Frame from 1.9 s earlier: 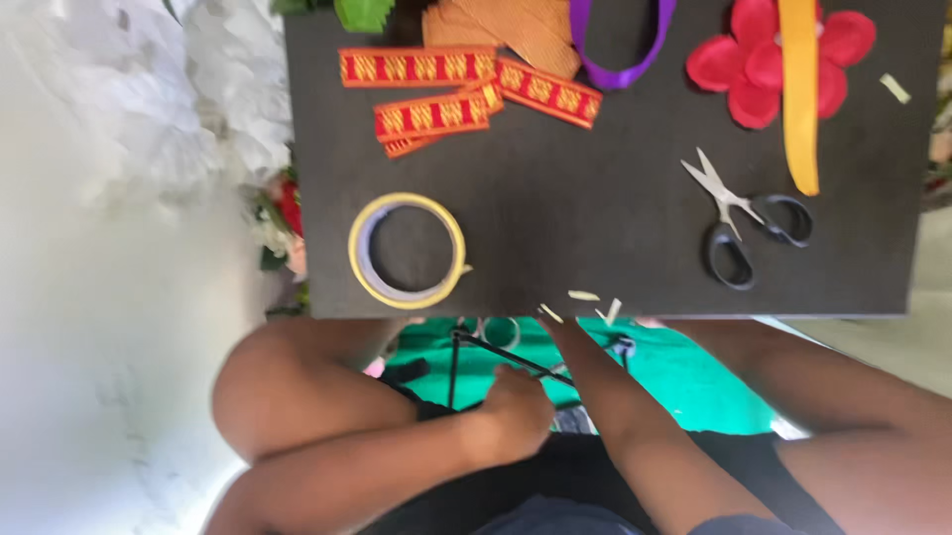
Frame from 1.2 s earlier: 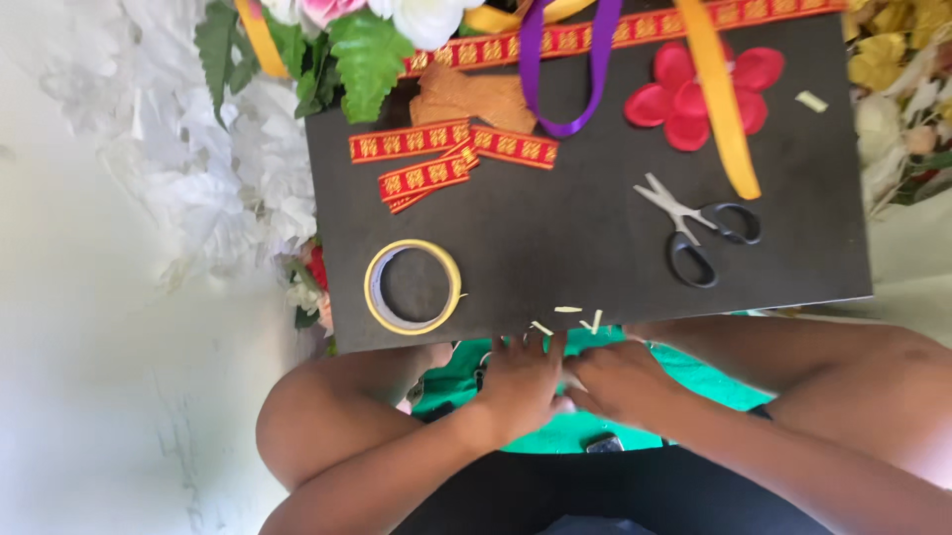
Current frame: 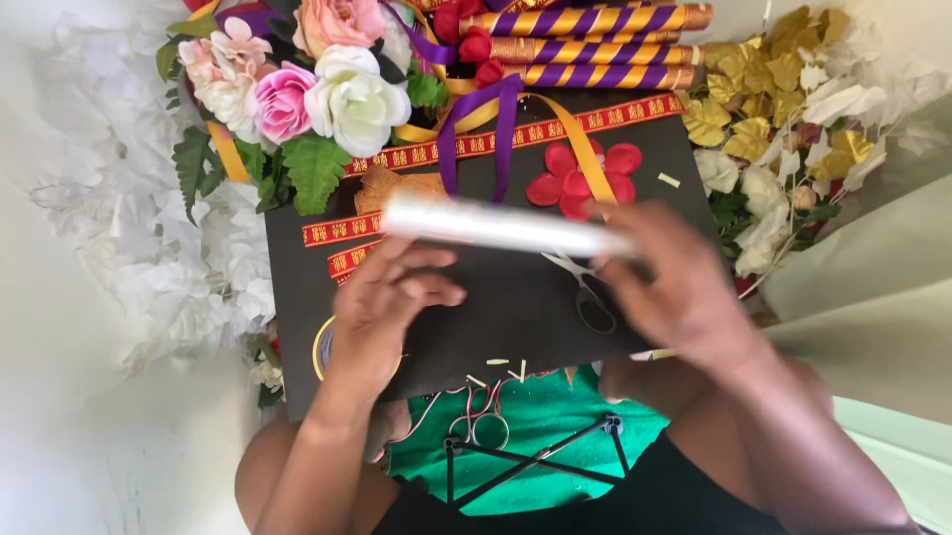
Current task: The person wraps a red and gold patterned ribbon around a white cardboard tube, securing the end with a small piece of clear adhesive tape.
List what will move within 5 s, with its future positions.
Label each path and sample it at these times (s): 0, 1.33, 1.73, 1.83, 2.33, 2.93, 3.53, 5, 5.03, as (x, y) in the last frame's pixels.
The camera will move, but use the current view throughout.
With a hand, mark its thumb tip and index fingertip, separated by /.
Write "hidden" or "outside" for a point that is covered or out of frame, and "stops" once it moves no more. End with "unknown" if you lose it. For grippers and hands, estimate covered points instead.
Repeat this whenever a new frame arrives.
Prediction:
white tube: (513, 227) hidden (607, 18) (622, 60) (619, 102) (198, 377) (340, 350) (455, 240) (453, 240)
left hand: (420, 288)/(427, 251) (368, 274)/(379, 262) (362, 281)/(375, 268) (365, 282)/(377, 269) (373, 283)/(383, 268) (117, 378)/(80, 211) (329, 215)/(337, 216) (602, 494)/(584, 495) (607, 493)/(588, 498)

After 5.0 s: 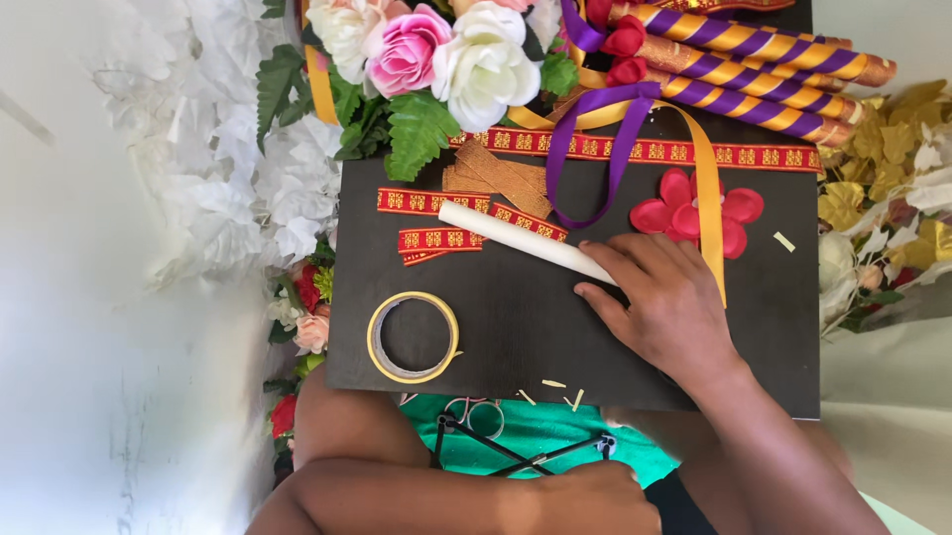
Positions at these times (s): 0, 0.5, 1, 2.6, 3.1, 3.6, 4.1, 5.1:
white tube: (543, 248) (563, 204) (559, 284) (573, 273) stops
long red and gold patterned ribbon: (643, 152) (643, 152) (643, 152) (739, 188) outside (499, 518) (505, 465) (578, 362)
small piece of adhesive tape: (525, 395) (525, 395) (525, 395) (525, 395) (525, 395) (525, 395) (558, 368) (644, 297)
left hand: (618, 531)/(601, 534) (672, 530)/(684, 525) (465, 189)/(495, 173) (389, 108)/(381, 123) outside outside (524, 519)/(516, 485) (656, 340)/(658, 301)
right hand: (580, 281)/(587, 247) (633, 264)/(625, 241) (600, 301)/(603, 284) (852, 357)/(868, 309) outside (587, 427)/(585, 406) (526, 405)/(528, 406) (653, 311)/(658, 300)

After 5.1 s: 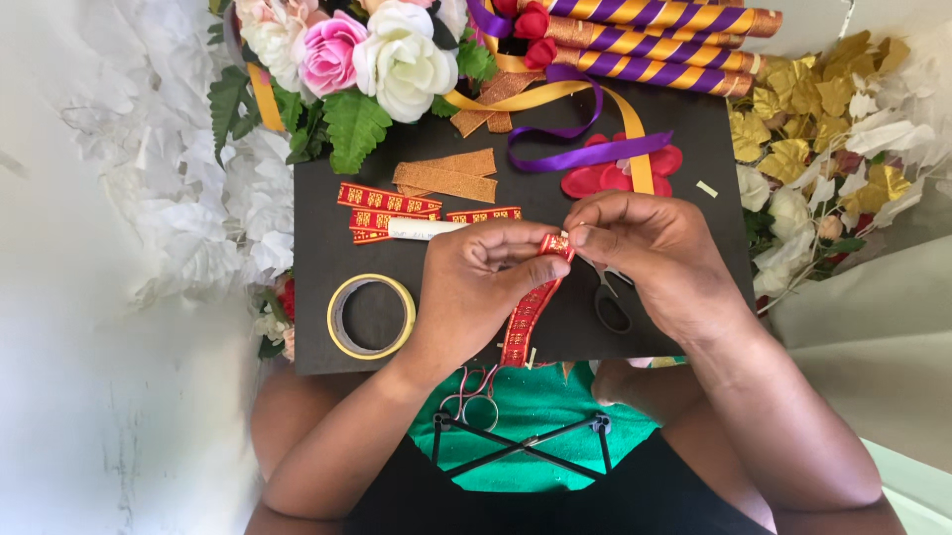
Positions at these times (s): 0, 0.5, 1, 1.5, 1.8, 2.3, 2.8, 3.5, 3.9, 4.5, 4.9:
white tube: (454, 232) (454, 232) (454, 232) (454, 232) (454, 232) (454, 232) (454, 232) (454, 232) (506, 240) (476, 294) (551, 314)
long red and gold patterned ribbon: (525, 312) (521, 310) (518, 301) (513, 311) (524, 310) (538, 306) (582, 312) (599, 306) (573, 331) (608, 330) (612, 315)
small piece of adhesive tape: (567, 236) (552, 243) (540, 227) (532, 240) (549, 233) (540, 238) (557, 224) (651, 218) (661, 224) (690, 212) (599, 237)
left hand: (567, 263)/(566, 229) (559, 262)/(560, 235) (550, 244)/(547, 227) (535, 250)/(528, 234) (547, 258)/(545, 225) (537, 233)/(524, 260) (566, 237)/(555, 246) (401, 252)/(419, 199) (398, 246)/(403, 218) (406, 158)/(417, 112) (565, 246)/(606, 154)
right hand: (570, 243)/(575, 234) (555, 242)/(559, 235) (568, 221)/(570, 175) (535, 264)/(538, 212) (551, 248)/(554, 206) (541, 249)/(568, 183) (567, 253)/(585, 165) (650, 248)/(658, 236) (660, 256)/(653, 243) (689, 249)/(673, 245) (613, 262)/(624, 166)

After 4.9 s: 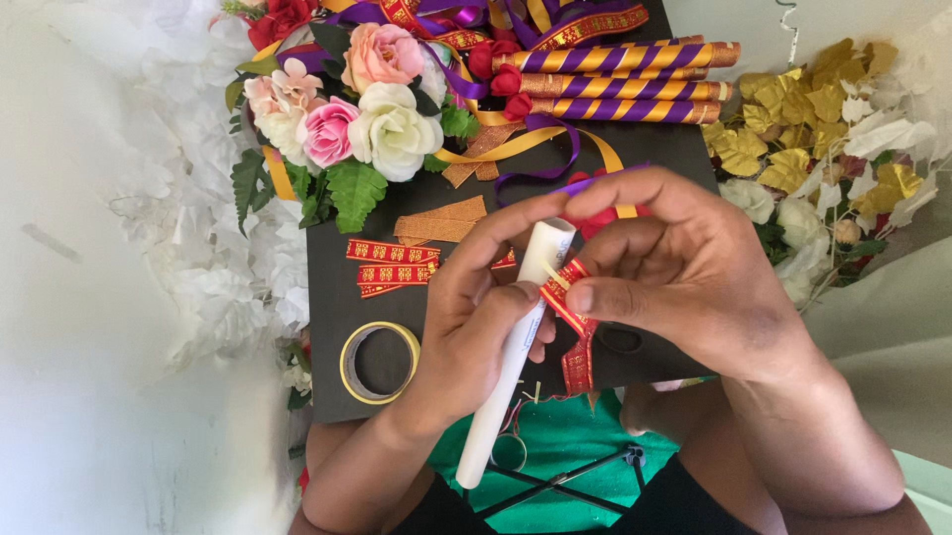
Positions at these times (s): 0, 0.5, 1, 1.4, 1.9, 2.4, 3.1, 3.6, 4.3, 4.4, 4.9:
white tube: (513, 354) (532, 338) (549, 323) (521, 337) (513, 348) (519, 347) (575, 300) (561, 309) (560, 311) (560, 311) (562, 296)
long red and gold patterned ribbon: (579, 349) (588, 339) (589, 343) (584, 348) (581, 355) (583, 354) (616, 331) (624, 327) (614, 323) (620, 323) (611, 323)
left hand: (532, 288)/(560, 202) (541, 286)/(563, 219) (562, 282)/(562, 227) (549, 280)/(554, 243) (520, 284)/(550, 255) (531, 288)/(557, 247) (573, 297)/(534, 194) (557, 285)/(548, 207) (549, 289)/(541, 200) (567, 313)/(541, 198) (547, 283)/(532, 209)
right hand: (574, 300)/(574, 213) (566, 277)/(593, 181) (555, 291)/(581, 234) (553, 290)/(562, 262) (549, 304)/(557, 277) (550, 290)/(556, 276) (569, 266)/(604, 186) (565, 259)/(592, 172) (560, 260)/(580, 191) (559, 260)/(578, 201) (562, 253)/(578, 233)

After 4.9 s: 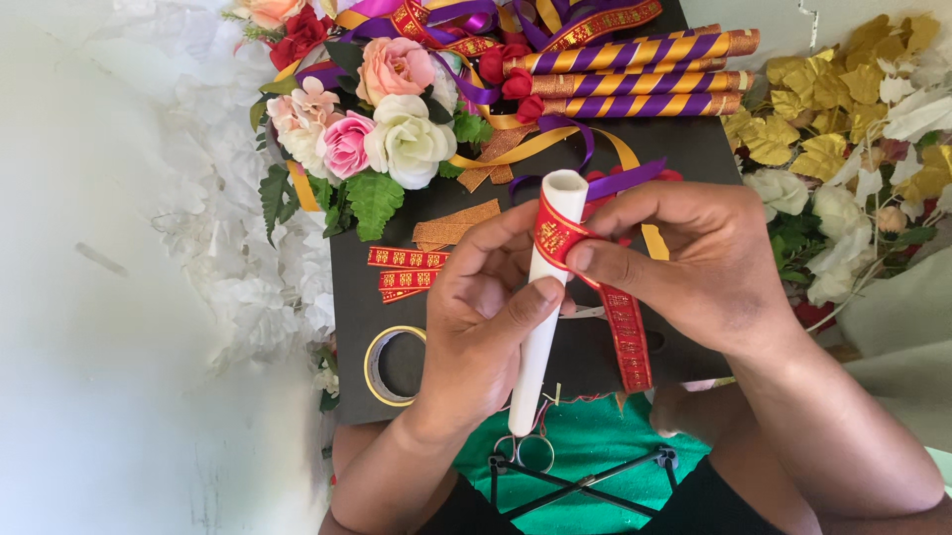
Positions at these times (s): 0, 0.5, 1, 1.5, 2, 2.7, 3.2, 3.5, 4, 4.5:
white tube: (543, 305) (546, 297) (546, 289) (547, 285) (553, 271) (549, 270) (553, 266) (558, 247) (549, 243) (552, 237)
long red and gold patterned ribbon: (623, 324) (621, 324) (623, 327) (622, 327) (629, 326) (631, 317) (643, 318) (648, 318) (552, 234) (555, 234)
left hand: (554, 286)/(540, 212) (559, 289)/(543, 205) (553, 289)/(544, 210) (564, 303)/(548, 218) (564, 293)/(555, 223) (553, 287)/(539, 207) (562, 296)/(549, 218) (550, 276)/(551, 214) (553, 286)/(539, 206) (553, 285)/(544, 212)

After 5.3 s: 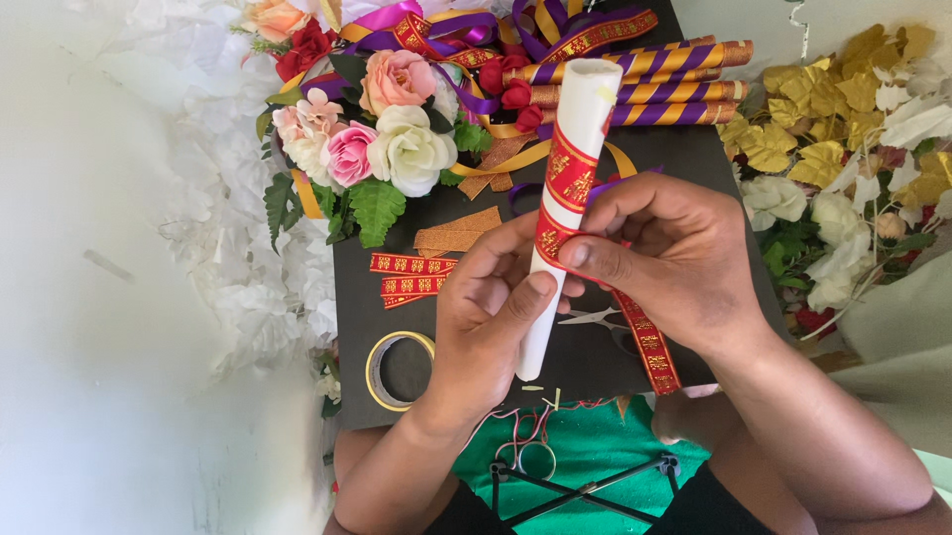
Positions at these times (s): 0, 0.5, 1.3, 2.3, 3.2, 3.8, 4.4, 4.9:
white tube: (558, 226) (561, 222) (554, 207) (558, 198) (549, 182) (537, 181) (545, 182) (546, 171)
long red and gold patterned ribbon: (555, 238) (558, 234) (551, 229) (558, 198) (549, 182) (537, 175) (545, 170) (547, 179)
left hand: (548, 278)/(548, 218) (557, 285)/(547, 221) (551, 291)/(543, 226) (552, 292)/(541, 220) (560, 287)/(537, 207) (560, 284)/(531, 209) (552, 280)/(532, 206) (535, 265)/(532, 201)
right hand: (567, 256)/(588, 237) (571, 253)/(591, 229) (563, 261)/(577, 223) (560, 272)/(580, 241) (557, 262)/(567, 240) (552, 251)/(564, 233) stops

